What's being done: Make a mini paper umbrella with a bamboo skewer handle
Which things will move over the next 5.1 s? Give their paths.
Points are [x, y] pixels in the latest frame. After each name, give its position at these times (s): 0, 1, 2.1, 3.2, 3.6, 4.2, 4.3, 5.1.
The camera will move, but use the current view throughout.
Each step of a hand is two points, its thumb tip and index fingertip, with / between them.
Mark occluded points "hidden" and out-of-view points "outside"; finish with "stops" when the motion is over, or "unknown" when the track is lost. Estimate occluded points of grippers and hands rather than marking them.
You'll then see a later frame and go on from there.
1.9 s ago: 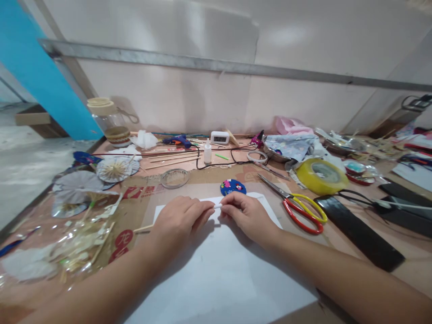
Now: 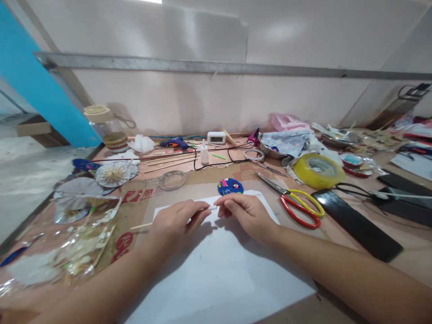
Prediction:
bamboo skewer with white paper tip: [144, 226] [151, 218] [152, 219] [150, 220] [147, 221] [146, 219] [146, 218] [143, 221]
left hand: [206, 213]/[208, 210] [206, 214]/[208, 215] [209, 220]/[211, 220] [208, 224]/[216, 220] [206, 220]/[212, 218] [203, 214]/[208, 211] [203, 214]/[207, 210] [202, 207]/[204, 205]
right hand: [222, 202]/[214, 209] [221, 200]/[216, 217] [225, 215]/[217, 228] [221, 218]/[217, 231] [218, 214]/[218, 227] [213, 216]/[215, 221] [213, 215]/[216, 219] [229, 183]/[224, 197]

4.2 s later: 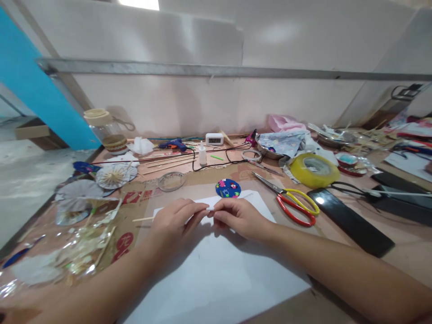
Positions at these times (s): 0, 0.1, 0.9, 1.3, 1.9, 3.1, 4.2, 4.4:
bamboo skewer with white paper tip: [146, 219] [145, 219] [143, 222] [142, 222] [143, 220] [208, 207] stops
blue patterned mini umbrella canopy: [228, 188] [228, 188] [228, 188] [228, 188] [227, 188] [219, 198] [213, 200] [210, 201]
left hand: [201, 214]/[206, 210] [202, 214]/[205, 210] [200, 207]/[203, 205] [201, 208]/[203, 206] [201, 210]/[204, 206] [209, 212]/[216, 211] [203, 210]/[205, 211] [203, 209]/[204, 213]
right hand: [211, 215]/[212, 220] [211, 214]/[214, 218] [226, 183]/[222, 197] [221, 187]/[227, 193] [227, 194]/[224, 178] [227, 181]/[226, 193] [220, 206]/[217, 204] [223, 210]/[213, 210]

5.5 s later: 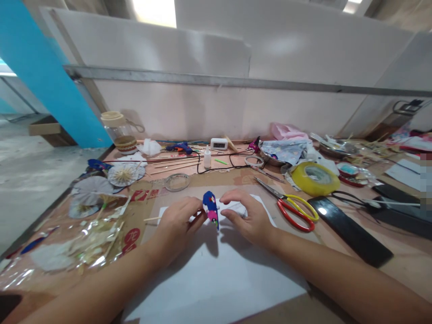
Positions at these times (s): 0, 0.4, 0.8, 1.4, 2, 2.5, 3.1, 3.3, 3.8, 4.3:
bamboo skewer with white paper tip: [154, 219] [161, 204] [163, 205] [165, 204] [164, 204] [165, 206] stops
blue patterned mini umbrella canopy: [211, 209] [210, 214] [213, 217] [214, 220] stops
left hand: [206, 211]/[207, 216] [204, 213]/[210, 212] [207, 215]/[209, 219] [211, 218]/[212, 221] [212, 218]/[212, 221] [211, 220]/[212, 223] stops
right hand: [223, 210]/[220, 202] [235, 189]/[229, 181] [234, 181]/[228, 176] [215, 153]/[216, 156] [221, 171]/[222, 168] [228, 158]/[223, 160] [202, 144]/[204, 144] [202, 148]/[204, 146] stops

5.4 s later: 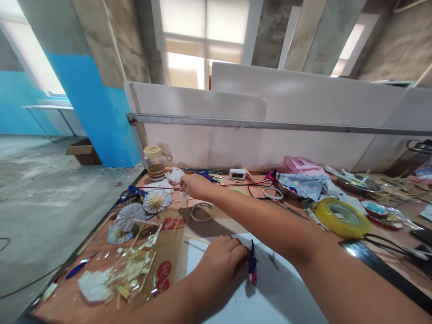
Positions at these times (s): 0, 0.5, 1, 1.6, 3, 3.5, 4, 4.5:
blue patterned mini umbrella canopy: [252, 263] [254, 264] [253, 260] [254, 263] [251, 259] [247, 249] [241, 243] [244, 239]
small white glue bottle: [184, 198] [189, 194] [185, 194] [181, 194] [181, 195] [181, 191] stops
left hand: [251, 261]/[248, 265] [249, 263]/[248, 265] [249, 262]/[249, 263] [250, 261]/[249, 264] [247, 259]/[244, 259] [240, 246]/[242, 247] [232, 240]/[240, 236] [235, 241]/[239, 242]
right hand: [181, 189]/[181, 188] [182, 187]/[187, 177] unknown

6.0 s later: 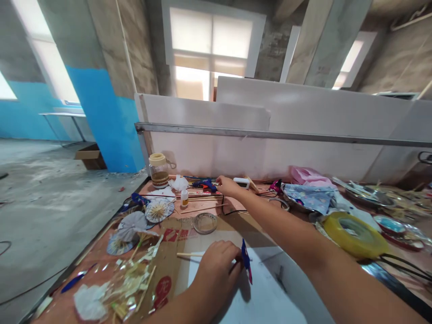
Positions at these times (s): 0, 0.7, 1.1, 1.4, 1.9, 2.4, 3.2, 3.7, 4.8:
bamboo skewer with white paper tip: [194, 255] [195, 254] [194, 257] [215, 260] [215, 260] [215, 260] [215, 260] [215, 260] [208, 244]
blue patterned mini umbrella canopy: [246, 261] [249, 263] [246, 262] [240, 259] [240, 259] [240, 259] [240, 259] [240, 259] [253, 254]
blue hot glue gun: [206, 184] [212, 175] [230, 177] [235, 178] [238, 174] [238, 173] [248, 162] [283, 148] hidden
crumpled white tissue: [178, 184] [178, 184] [217, 191] [216, 191] [219, 196] [180, 188] [191, 191] stops
short thin pale stick: hidden hidden hidden hidden [229, 188] [181, 175] [208, 167] hidden hidden
left hand: [237, 262]/[242, 265] [239, 265]/[243, 268] [241, 275]/[245, 263] [219, 216]/[210, 203] [212, 183]/[207, 179] [185, 173]/[183, 169] [218, 172]/[214, 169] unknown
right hand: [213, 186]/[214, 182] [214, 181]/[216, 176] [237, 185]/[235, 174] [242, 187]/[240, 174] [242, 185]/[241, 172] [242, 183]/[241, 171] [246, 174]/[244, 169] [269, 156]/[264, 157] unknown

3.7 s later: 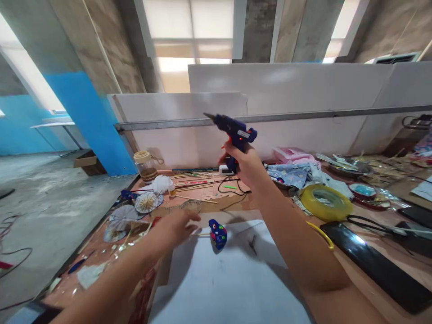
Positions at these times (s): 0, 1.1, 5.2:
bamboo skewer with white paper tip: [200, 235] [179, 223] [181, 225]
blue hot glue gun: [234, 133] hidden [274, 242]

